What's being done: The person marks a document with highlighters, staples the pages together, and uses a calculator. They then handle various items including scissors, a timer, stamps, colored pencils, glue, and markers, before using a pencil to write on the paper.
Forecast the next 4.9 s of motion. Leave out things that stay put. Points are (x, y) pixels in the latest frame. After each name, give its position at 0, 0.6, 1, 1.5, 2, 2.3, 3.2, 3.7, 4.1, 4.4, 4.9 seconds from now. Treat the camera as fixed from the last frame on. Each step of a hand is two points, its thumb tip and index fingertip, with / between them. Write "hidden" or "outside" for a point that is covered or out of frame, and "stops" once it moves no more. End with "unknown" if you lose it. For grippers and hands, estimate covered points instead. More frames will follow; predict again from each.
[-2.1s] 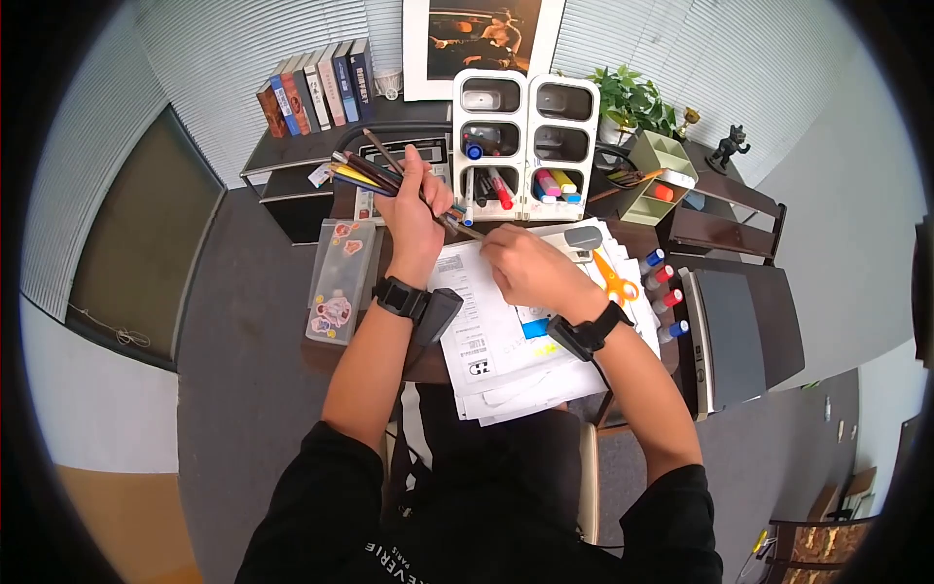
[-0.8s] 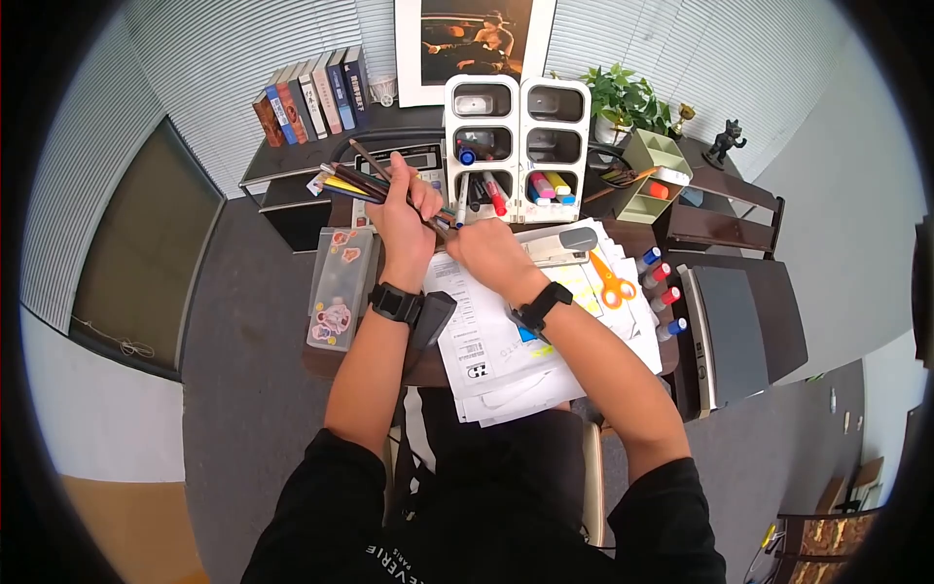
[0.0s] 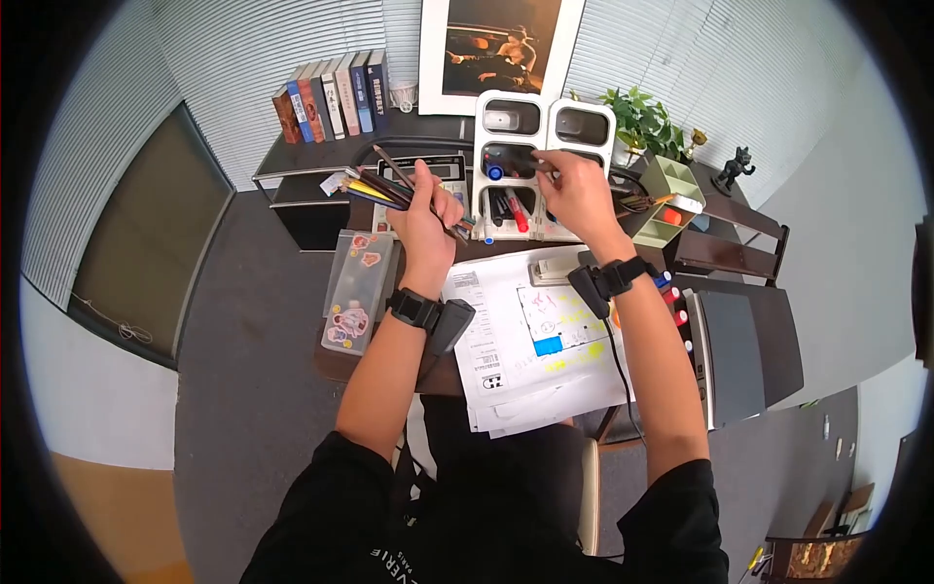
bundle of colored pencils: (397, 197) (397, 196) (401, 197) (393, 194) (401, 196) (398, 195) (557, 274) (480, 218) (514, 235) (543, 265) (553, 267)
olive-brown pen with red end: (525, 162) (515, 168) (497, 158) (501, 158) (522, 157) (525, 161) (534, 167) (523, 172) (617, 237) (612, 307) (614, 309)
left hand: (418, 163)/(435, 184) (424, 163)/(440, 185) (425, 163)/(440, 187) (416, 162)/(435, 188) (423, 165)/(441, 188) (424, 165)/(442, 187) (582, 298)/(573, 311) (499, 197)/(508, 233) (549, 239)/(565, 251) (570, 275)/(585, 268) (567, 269)/(582, 283)
right hand: (545, 177)/(539, 159) (526, 175)/(521, 162) (507, 161)/(509, 160) (504, 162)/(499, 156) (528, 165)/(525, 153) (541, 173)/(531, 155) (612, 288)/(608, 277) (529, 187)/(525, 171) (630, 271)/(634, 254) (622, 339)/(627, 321) (618, 339)/(630, 317)

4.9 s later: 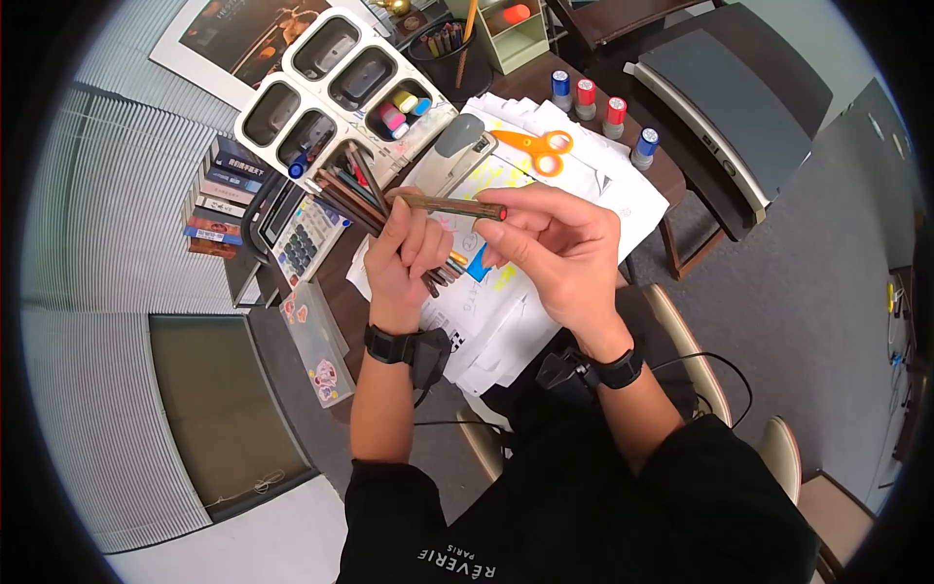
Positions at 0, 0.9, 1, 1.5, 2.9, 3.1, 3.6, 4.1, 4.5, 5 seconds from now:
bundle of colored pencils: (371, 216) (399, 215) (398, 215) (400, 212) (417, 227) (417, 228) (395, 224) stops
olive-brown pen with red end: (450, 206) (483, 215) (483, 215) (476, 226) (486, 238) (485, 239) (481, 257) (483, 246) (481, 238) (534, 196)
left hand: (388, 202)/(423, 195) (467, 223)/(472, 193) (469, 223)/(474, 194) (473, 219)/(477, 198) (484, 253)/(476, 247) (484, 253)/(474, 244) (475, 243)/(470, 215) (475, 242)/(473, 218) (477, 245)/(475, 219) (455, 229)/(462, 203)
right hand: (485, 236)/(481, 195) (486, 235)/(477, 202) (487, 236)/(477, 204) (482, 242)/(474, 211) (515, 228)/(500, 188) (488, 244)/(485, 205) (488, 259)/(473, 241) (490, 253)/(475, 231) (487, 251)/(474, 227) (556, 200)/(557, 168)

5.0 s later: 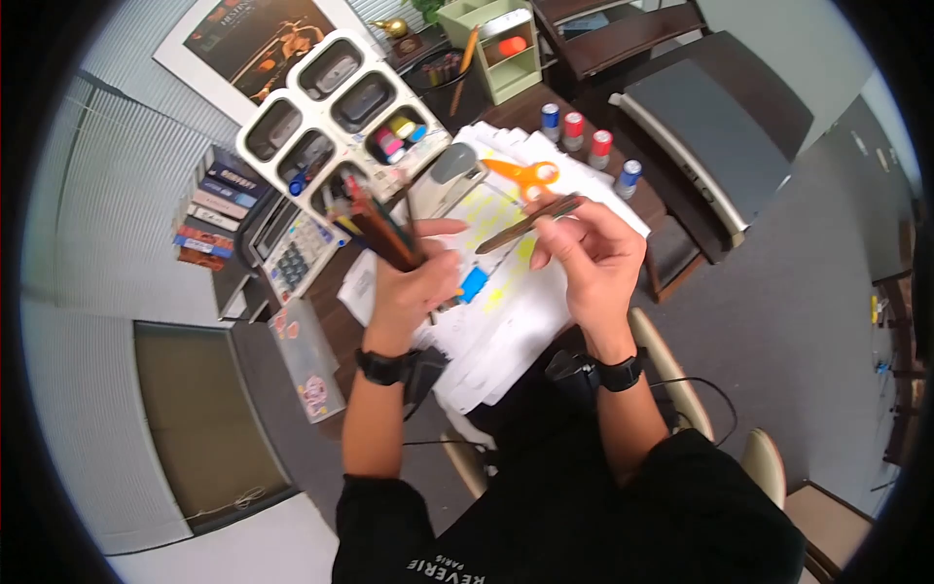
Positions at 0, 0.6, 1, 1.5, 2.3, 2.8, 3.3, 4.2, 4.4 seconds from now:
bundle of colored pencils: (391, 242) (384, 238) (385, 253) (378, 244) (376, 252) (371, 257) (378, 253) (330, 251) (329, 251)
olive-brown pen with red end: (527, 225) (620, 202) (530, 273) (496, 265) (499, 280) (466, 307) (484, 299) (305, 169) (305, 167)
left hand: (450, 253)/(456, 229) (433, 246)/(452, 233) (397, 249)/(456, 274) (385, 232)/(438, 260) (364, 213)/(384, 246) (330, 213)/(350, 236) (353, 213)/(377, 207) (332, 217)/(364, 264) (326, 217)/(359, 261)
right hand: (545, 228)/(546, 199) (648, 188)/(632, 161) (532, 261)/(522, 230) (491, 280)/(492, 250) (488, 274)/(493, 248) (445, 307)/(446, 292) (463, 289)/(469, 289) (316, 188)/(308, 166) (306, 177)/(312, 167)

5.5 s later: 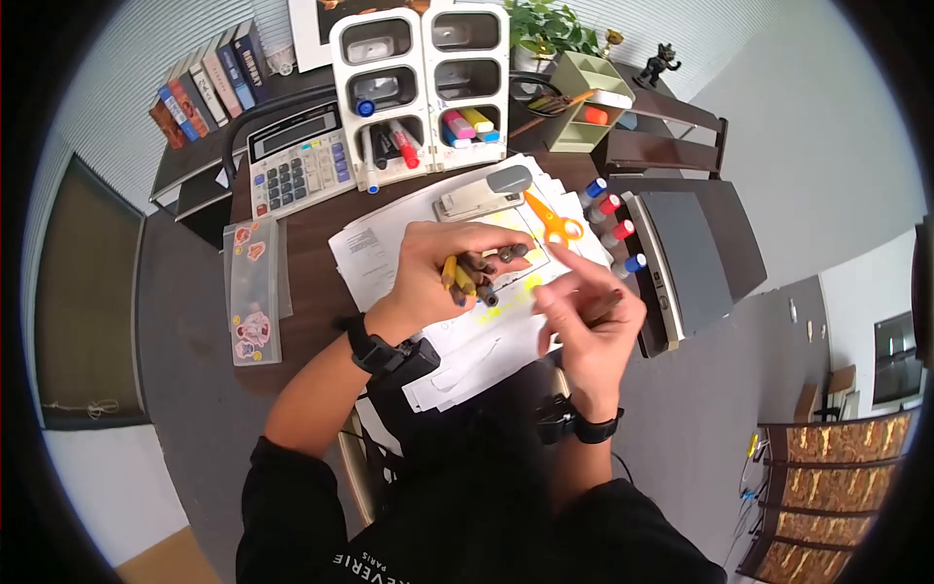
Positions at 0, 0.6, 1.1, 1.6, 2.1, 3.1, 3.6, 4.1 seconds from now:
bundle of colored pencils: (464, 276) (479, 296) (478, 294) (479, 294) (481, 289) (476, 299) (476, 302) (482, 305)
olive-brown pen with red end: (598, 310) (581, 308) (584, 305) (577, 307) (575, 300) (565, 316) stops
olive-brown pen: (518, 251) (530, 280) (534, 275) (534, 274) (533, 271) (533, 277) (530, 281) (529, 285)
olive-brown pen: (504, 254) (516, 277) (518, 274) (518, 274) (516, 269) (516, 276) stops
left hand: (509, 262)/(519, 239) (513, 290)/(530, 260) (519, 287)/(523, 262) (520, 284)/(522, 262) (517, 282)/(522, 257) (515, 280)/(527, 260) (515, 285)/(528, 264) (515, 288)/(527, 269)
right hand: (535, 289)/(552, 244) (522, 292)/(527, 267) (532, 287)/(528, 261) (550, 284)/(527, 263) (540, 278)/(522, 260) (548, 283)/(525, 261) (543, 289)/(528, 268) (539, 288)/(523, 269)

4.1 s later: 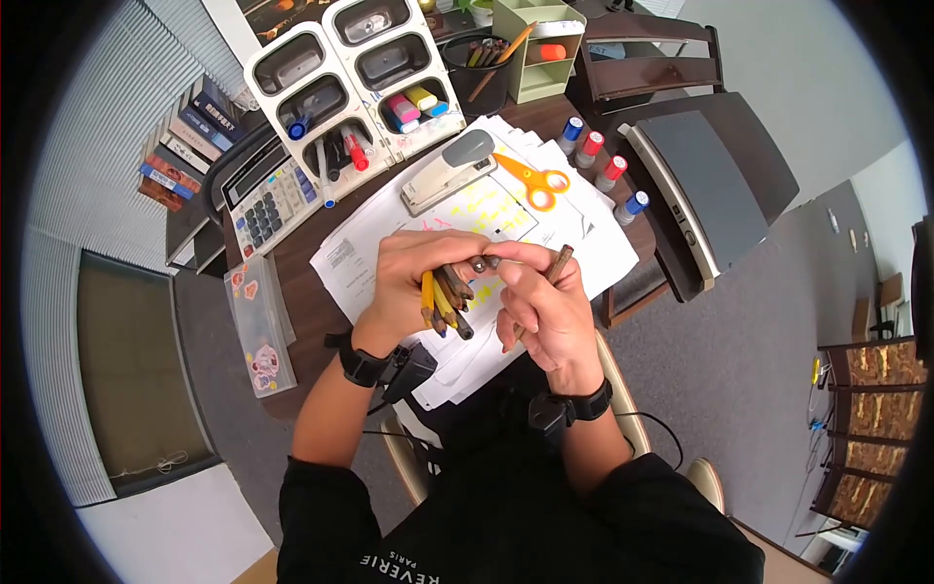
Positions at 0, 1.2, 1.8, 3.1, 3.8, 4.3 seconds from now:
bundle of colored pencils: (445, 298) (398, 274) (395, 252) (345, 219) (366, 217) (401, 230)
olive-brown pen with red end: (543, 291) (589, 302) (554, 236) (577, 296) (554, 279) (513, 266)
olive-brown pen: (493, 263) (465, 245) (473, 224) (422, 209) (443, 243) (471, 252)
olive-brown pen: (477, 264) (447, 251) (455, 229) (396, 202) (424, 226) (458, 246)
left hand: (480, 269)/(485, 247) (479, 252)/(477, 243) (472, 242)/(469, 229) (394, 192)/(415, 177) (411, 205)/(435, 203) (472, 248)/(471, 237)
right hand: (502, 265)/(483, 247) (611, 262)/(605, 293) (555, 237)/(565, 235) (559, 259)/(535, 242) (569, 250)/(534, 217) (497, 267)/(484, 203)

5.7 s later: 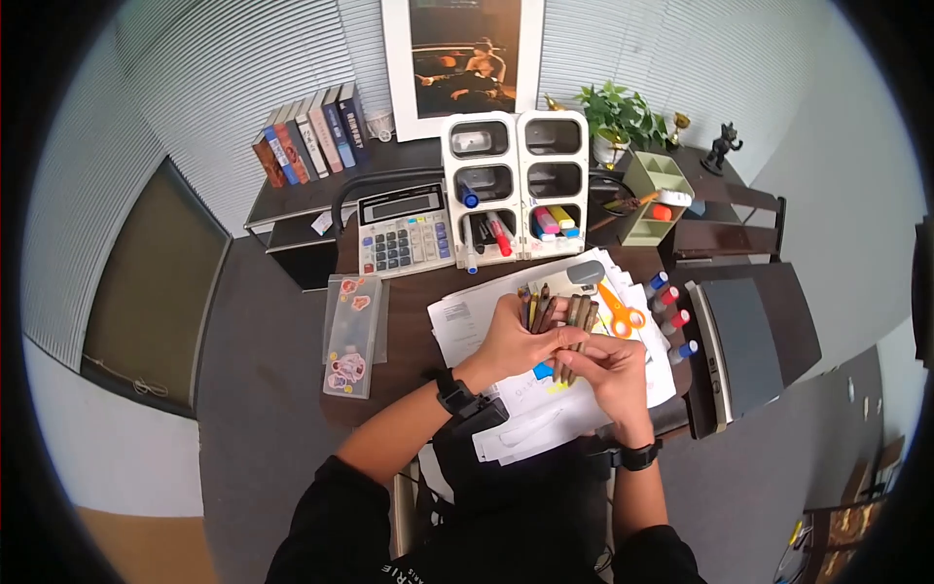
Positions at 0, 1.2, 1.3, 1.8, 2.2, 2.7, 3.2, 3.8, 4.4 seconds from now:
bundle of colored pencils: (537, 317) (494, 280) (497, 279) (578, 338) (576, 326) (682, 175) (629, 176) (608, 178) (604, 179)
olive-brown pen with red end: (584, 339) (496, 190) stops
olive-brown pen: (574, 336) (486, 191) stops
olive-brown pen: (565, 334) (478, 192) stops
left hand: (579, 322)/(571, 323) (530, 262)/(542, 288) (537, 268)/(547, 293) (590, 390)/(576, 383) (593, 366)/(575, 362) (590, 343)/(588, 331) (589, 345)/(585, 348) (591, 349)/(588, 354) (587, 337)/(585, 343)
right hand: (564, 356)/(562, 343) (513, 171)/(527, 161) (520, 193)/(535, 181) (561, 347)/(577, 346) (576, 309)/(580, 326) (697, 142)/(693, 170) (615, 164)/(633, 170) (641, 166)/(653, 151) (595, 193)/(599, 174)

